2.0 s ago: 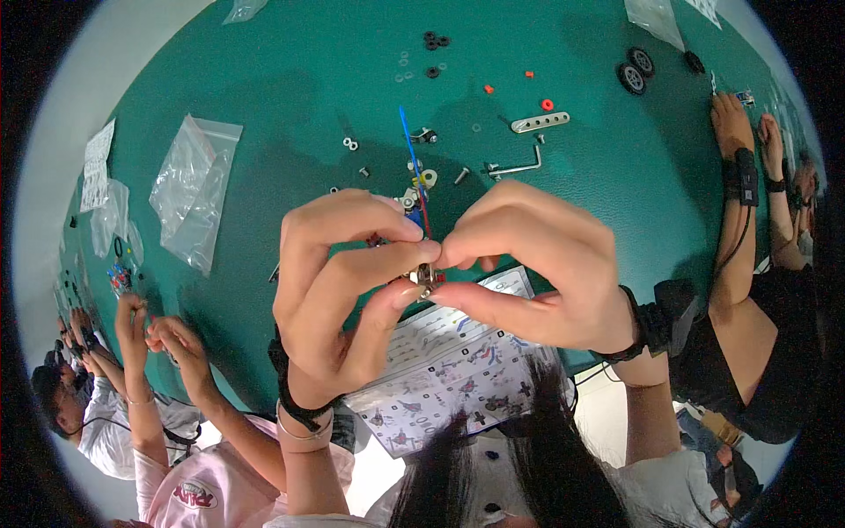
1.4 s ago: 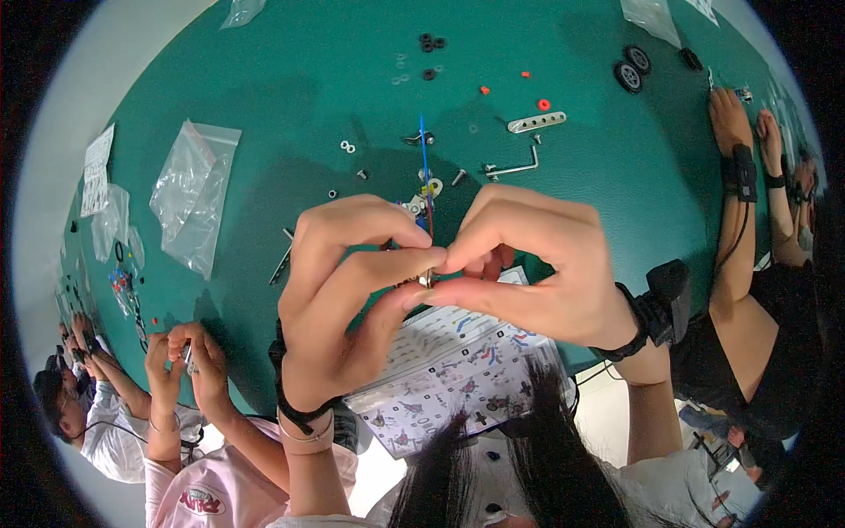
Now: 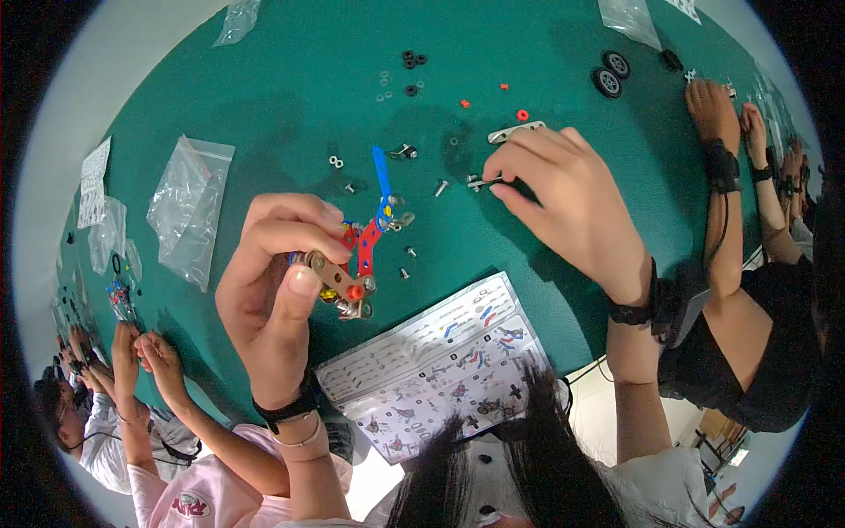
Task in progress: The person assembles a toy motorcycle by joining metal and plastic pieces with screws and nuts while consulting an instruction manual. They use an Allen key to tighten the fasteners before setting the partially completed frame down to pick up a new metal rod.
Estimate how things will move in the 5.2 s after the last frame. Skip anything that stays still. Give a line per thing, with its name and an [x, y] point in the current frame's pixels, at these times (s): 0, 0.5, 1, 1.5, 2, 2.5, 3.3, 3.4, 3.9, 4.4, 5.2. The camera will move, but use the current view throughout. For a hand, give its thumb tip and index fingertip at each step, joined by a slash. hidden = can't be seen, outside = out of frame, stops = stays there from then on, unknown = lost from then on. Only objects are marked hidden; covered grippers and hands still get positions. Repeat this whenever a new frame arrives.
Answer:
partly built toy motorcycle frame: [362, 253] [358, 261] [366, 264] [416, 297] [409, 322] [407, 312] [414, 295] [410, 299] [414, 298] [407, 311] [439, 282]
silver Allen key: [494, 181] [532, 180] stops
left hand: [312, 275]/[336, 247] [307, 287]/[339, 257] [322, 298]/[348, 260] [372, 356]/[404, 314] [372, 335]/[408, 307] [383, 308]/[410, 290] [392, 299]/[410, 273] [392, 304]/[403, 273] [404, 307]/[407, 278] [399, 304]/[405, 277] [410, 304]/[426, 277]
right hand: [510, 188]/[510, 176] [536, 180]/[545, 174] [491, 192]/[502, 182] [449, 228]/[446, 214] [431, 298]/[438, 278] [429, 302]/[443, 265] [429, 259]/[437, 235] [429, 269]/[436, 240] [418, 321]/[420, 242] [418, 318]/[429, 267] [442, 267]/[451, 234]

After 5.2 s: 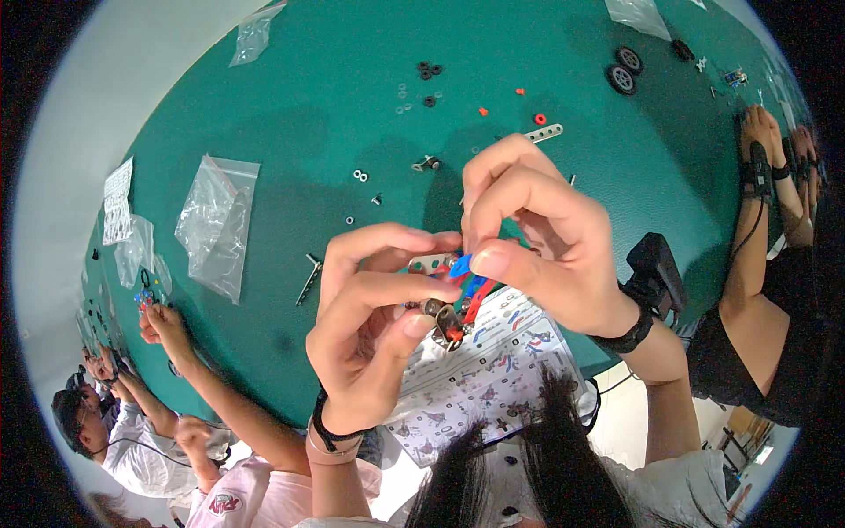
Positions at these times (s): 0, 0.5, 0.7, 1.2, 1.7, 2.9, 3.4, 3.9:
partly built toy motorcycle frame: [462, 290] [492, 270] [500, 270] [494, 293] [478, 283] [470, 274] [470, 273] [388, 220]
left hand: [434, 313]/[449, 287] [461, 317]/[480, 293] [469, 321]/[492, 298] [466, 331]/[481, 300] [437, 317]/[455, 293] [429, 302]/[444, 282] [436, 308]/[454, 286] [370, 259]/[376, 235]
right hand: [464, 276]/[472, 244] [505, 230]/[504, 212] [501, 221]/[500, 208] [485, 266]/[489, 241] [481, 337]/[458, 278] [472, 290]/[447, 244] [484, 264]/[465, 217] [527, 174]/[526, 166]

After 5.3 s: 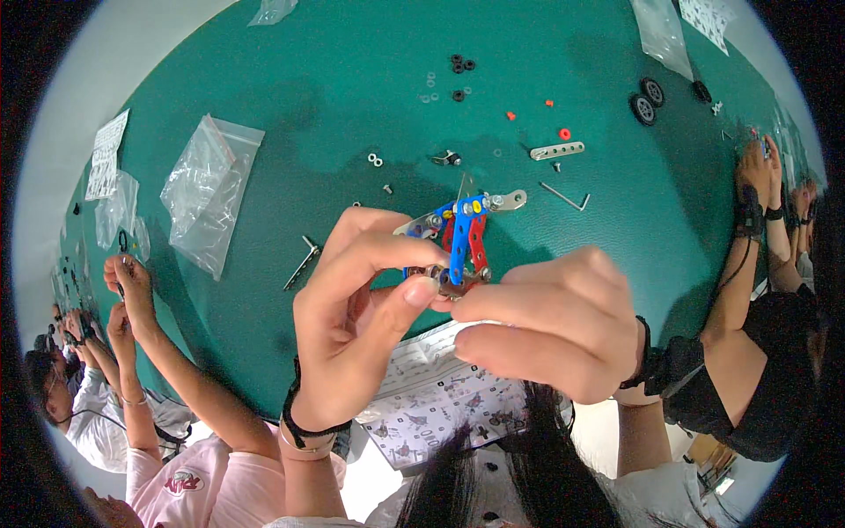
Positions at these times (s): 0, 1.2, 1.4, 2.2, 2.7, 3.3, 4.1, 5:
partly built toy motorcycle frame: [461, 240] [471, 244] [474, 246] [488, 308] [488, 317] [482, 310] [501, 337] [508, 328]
small silver screw: hidden [480, 288] [482, 295] [501, 323] hidden hidden hidden hidden
left hand: [429, 287]/[440, 254] [447, 301]/[453, 273] [451, 303]/[462, 278] [478, 346]/[477, 318] [484, 352]/[484, 325] [466, 330]/[482, 305] [488, 366]/[491, 340] [490, 360]/[498, 339]
right hand: [485, 348]/[471, 336] [478, 308]/[493, 280] [478, 317]/[495, 285] [506, 339]/[518, 314] [516, 357]/[521, 342] [505, 339]/[493, 315] [503, 370]/[509, 341] [519, 370]/[520, 337]

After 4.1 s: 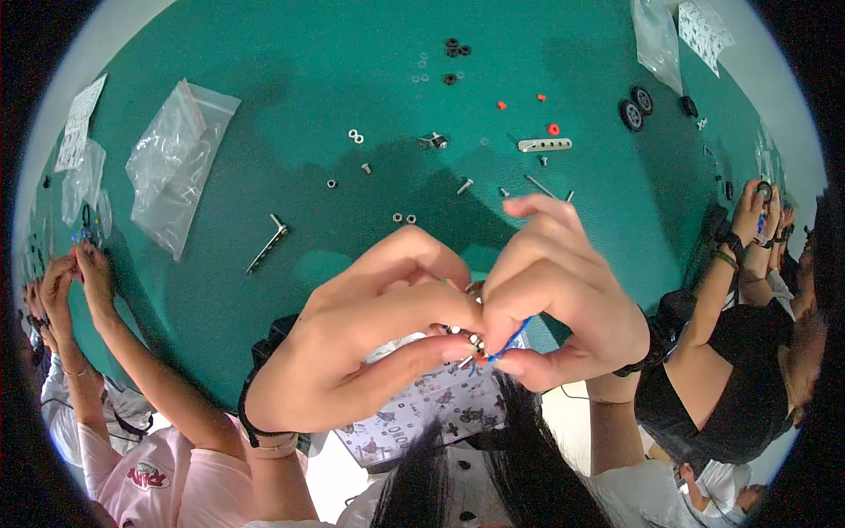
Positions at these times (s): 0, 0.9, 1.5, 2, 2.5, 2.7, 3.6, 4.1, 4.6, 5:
partly built toy motorcycle frame: [481, 333] [488, 323] [490, 336] [489, 325] [477, 322] [471, 325] [461, 330] [470, 268] [457, 250] [445, 234]
small silver screw: hidden hidden hidden hidden hidden hidden hidden [487, 315] [483, 295] [473, 280]
left hand: [467, 363]/[470, 336] [468, 357]/[477, 336] [469, 373]/[485, 351] [465, 384]/[476, 351] [458, 369]/[460, 338] [447, 358]/[451, 330] [451, 367]/[463, 337] [455, 339]/[458, 305] [449, 319]/[451, 282] [446, 301]/[446, 269]
right hand: [481, 368]/[489, 338] [497, 368]/[500, 334] [491, 382]/[501, 346] [484, 378]/[497, 340] [482, 360]/[473, 345] [474, 360]/[469, 334] [478, 356]/[479, 336] [491, 319]/[488, 303] [483, 299]/[483, 282] [482, 285]/[480, 263]

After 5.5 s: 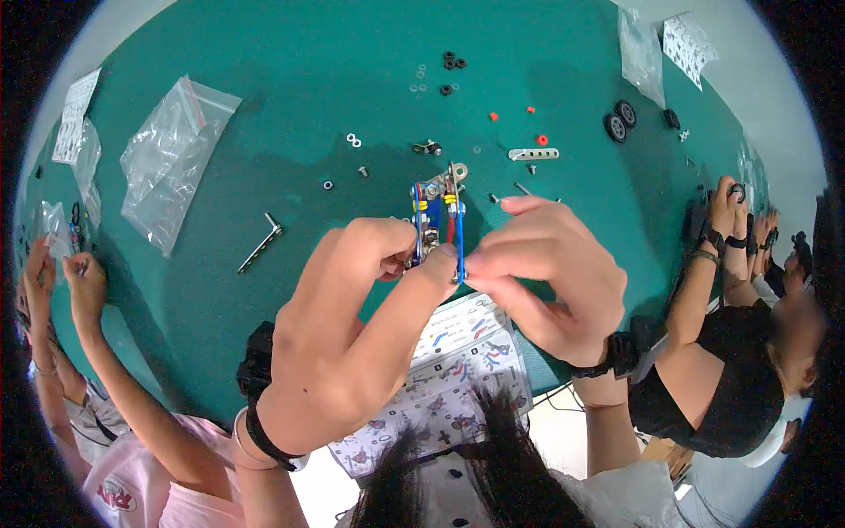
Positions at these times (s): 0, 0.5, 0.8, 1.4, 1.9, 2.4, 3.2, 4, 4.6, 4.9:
partly built toy motorcycle frame: [438, 223] [445, 218] [438, 217] [462, 236] [472, 244] [456, 237] [454, 233] [458, 238] [456, 234] [442, 221]
silver Allen key: [526, 191] [526, 191] [526, 191] [526, 191] [526, 191] [535, 197] [533, 195] [506, 278] [491, 273] [480, 263]
small silver screw: hidden hidden hidden [473, 270] [464, 262] [448, 263] [469, 270] [472, 280] [470, 278] [465, 268]
left hand: [425, 290]/[438, 257] [434, 282]/[450, 245] [433, 282]/[444, 242] [448, 288]/[450, 251] [438, 290]/[440, 247] [429, 293]/[426, 239] [441, 292]/[439, 253] [439, 305]/[439, 268] [442, 300]/[445, 266] [430, 285]/[452, 246]
right hand: [468, 283]/[476, 258] [465, 279]/[477, 262] [461, 263]/[471, 252] [467, 279]/[484, 261] [524, 203]/[532, 179] [549, 205]/[561, 199] [533, 218]/[541, 197] [510, 282]/[520, 261] [497, 279]/[500, 249] [488, 274]/[483, 241]

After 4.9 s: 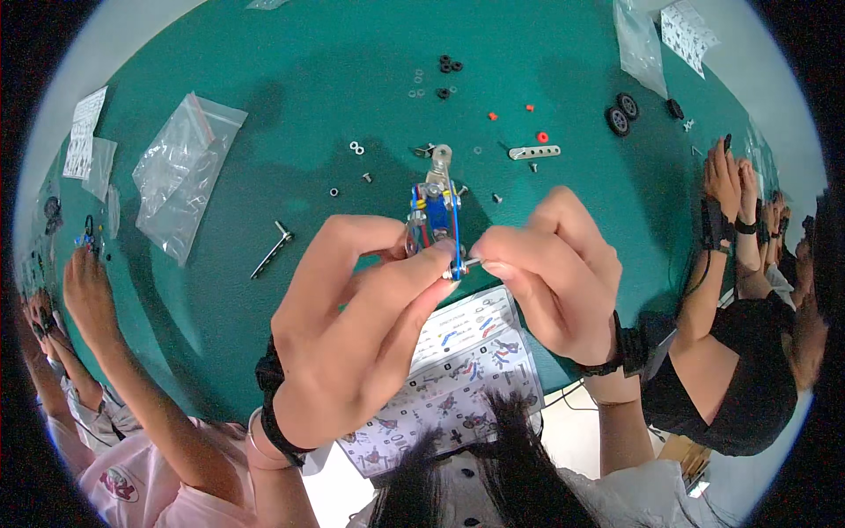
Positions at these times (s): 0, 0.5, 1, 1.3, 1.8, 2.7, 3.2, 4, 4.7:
partly built toy motorcycle frame: [437, 222] [445, 229] [427, 193] [441, 192] [426, 207] [430, 212] [441, 232] [435, 262] [437, 258]
silver Allen key: [477, 261] [476, 270] [480, 237] [485, 234] [487, 231] [466, 246] [461, 265] [482, 263] [487, 267]
small silver screw: [461, 267] [462, 271] [452, 245] [461, 241] [453, 237] [453, 246] [455, 266] [465, 270] [463, 272]
left hand: [430, 285]/[445, 246] [445, 293]/[441, 263] [408, 280]/[424, 233] [418, 271]/[435, 231] [425, 256]/[424, 220] [421, 262]/[429, 239] [428, 278]/[433, 254] [432, 297]/[434, 254] [429, 291]/[436, 262]
right hand: [487, 272]/[477, 239] [497, 279]/[467, 247] [471, 242]/[468, 237] [475, 245]/[470, 247] [472, 241]/[473, 233] [466, 252]/[472, 237] [482, 285]/[458, 257] [466, 268]/[468, 252] [461, 280]/[470, 254]

